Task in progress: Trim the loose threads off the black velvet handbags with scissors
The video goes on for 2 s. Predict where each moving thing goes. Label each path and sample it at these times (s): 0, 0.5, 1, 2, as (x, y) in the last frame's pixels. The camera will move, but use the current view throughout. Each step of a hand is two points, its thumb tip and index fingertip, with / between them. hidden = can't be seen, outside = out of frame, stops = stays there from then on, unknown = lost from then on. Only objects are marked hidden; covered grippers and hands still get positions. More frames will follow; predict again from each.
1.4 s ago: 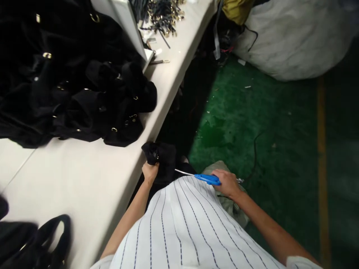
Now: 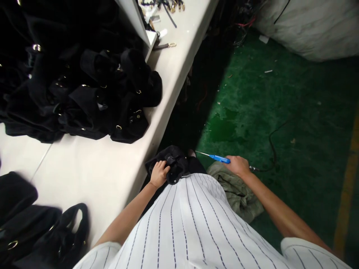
blue air blow gun with thin metal nozzle: (220, 159) (207, 155) (200, 153) (217, 161)
black velvet handbag: (170, 164) (178, 165) (180, 163) (169, 156)
left hand: (170, 170)/(169, 170) (180, 170)/(179, 172) (185, 169)/(182, 170) (167, 161)/(164, 156)
right hand: (223, 164)/(225, 165) (212, 158)/(215, 159) (207, 153)/(210, 153) (222, 167)/(224, 168)

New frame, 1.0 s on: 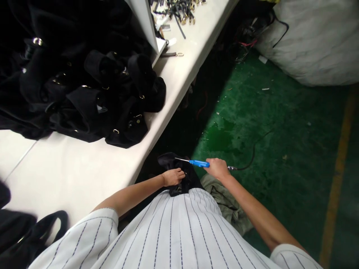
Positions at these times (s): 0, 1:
blue air blow gun with thin metal nozzle: (199, 164) (216, 173)
black velvet handbag: (177, 172) (166, 164)
left hand: (182, 179)/(179, 179) (164, 169)/(162, 164)
right hand: (207, 164)/(209, 165) (221, 181)/(222, 182)

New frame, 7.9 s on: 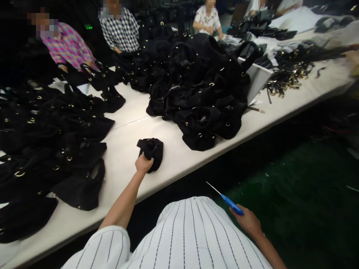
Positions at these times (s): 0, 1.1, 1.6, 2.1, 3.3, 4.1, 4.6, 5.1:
blue air blow gun with thin metal nozzle: (232, 205) (255, 226) (272, 241) (272, 233) (262, 213) (264, 226) (232, 208) (222, 200)
black velvet handbag: (151, 153) (211, 183) (221, 180) (220, 179) (225, 194) (222, 191) (204, 189) (188, 187)
left hand: (153, 159)/(150, 157) (209, 184)/(209, 180) (218, 179)/(216, 176) (213, 173)/(211, 172) (225, 198)/(221, 200) (222, 201)/(219, 203) unknown
right hand: (234, 210)/(234, 215) (263, 237)/(264, 239) (277, 253)/(278, 257) (279, 243)/(279, 248) (266, 223)/(266, 226) (275, 238)/(275, 241) (239, 211)/(235, 209) (227, 203)/(228, 207)

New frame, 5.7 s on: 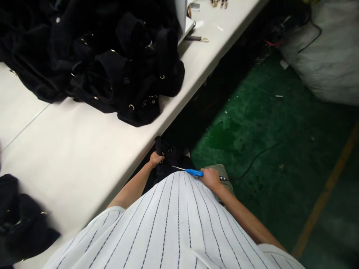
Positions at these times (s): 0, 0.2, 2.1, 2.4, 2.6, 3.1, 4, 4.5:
blue air blow gun with thin metal nozzle: (194, 173) (200, 170) hidden hidden hidden (195, 159) (219, 168) (215, 172)
black velvet handbag: (101, 81) (101, 81) (101, 81) (115, 78) (94, 71) (132, 111) (170, 152) (175, 145)
left hand: (164, 158)/(164, 154) (164, 156)/(164, 152) (41, 105)/(26, 90) (106, 92)/(82, 61) (76, 84)/(65, 74) unknown

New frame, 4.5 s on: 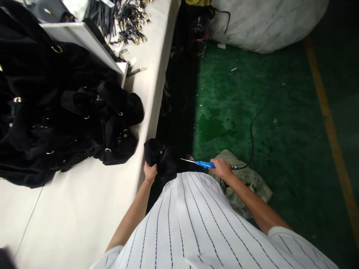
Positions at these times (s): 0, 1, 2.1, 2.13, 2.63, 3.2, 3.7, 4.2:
blue air blow gun with thin metal nozzle: (204, 164) (203, 171) (185, 157) (184, 156) (201, 148) (209, 153) (202, 152) (200, 160)
black velvet handbag: (163, 161) (166, 163) (171, 171) (172, 170) (169, 166) (167, 167) (167, 170) (164, 157)
left hand: (156, 164)/(152, 160) (161, 159)/(156, 159) (171, 172)/(175, 170) (171, 172)/(175, 170) (172, 169)/(177, 166) (158, 178)/(162, 166) (158, 182)/(163, 170) (157, 163)/(152, 159)
right hand: (210, 169)/(212, 169) (208, 173)/(210, 172) (191, 155)/(194, 154) (189, 154)/(192, 154) (207, 149)/(210, 149) (214, 157)/(217, 158) (209, 152)/(211, 152) (206, 165)/(208, 165)

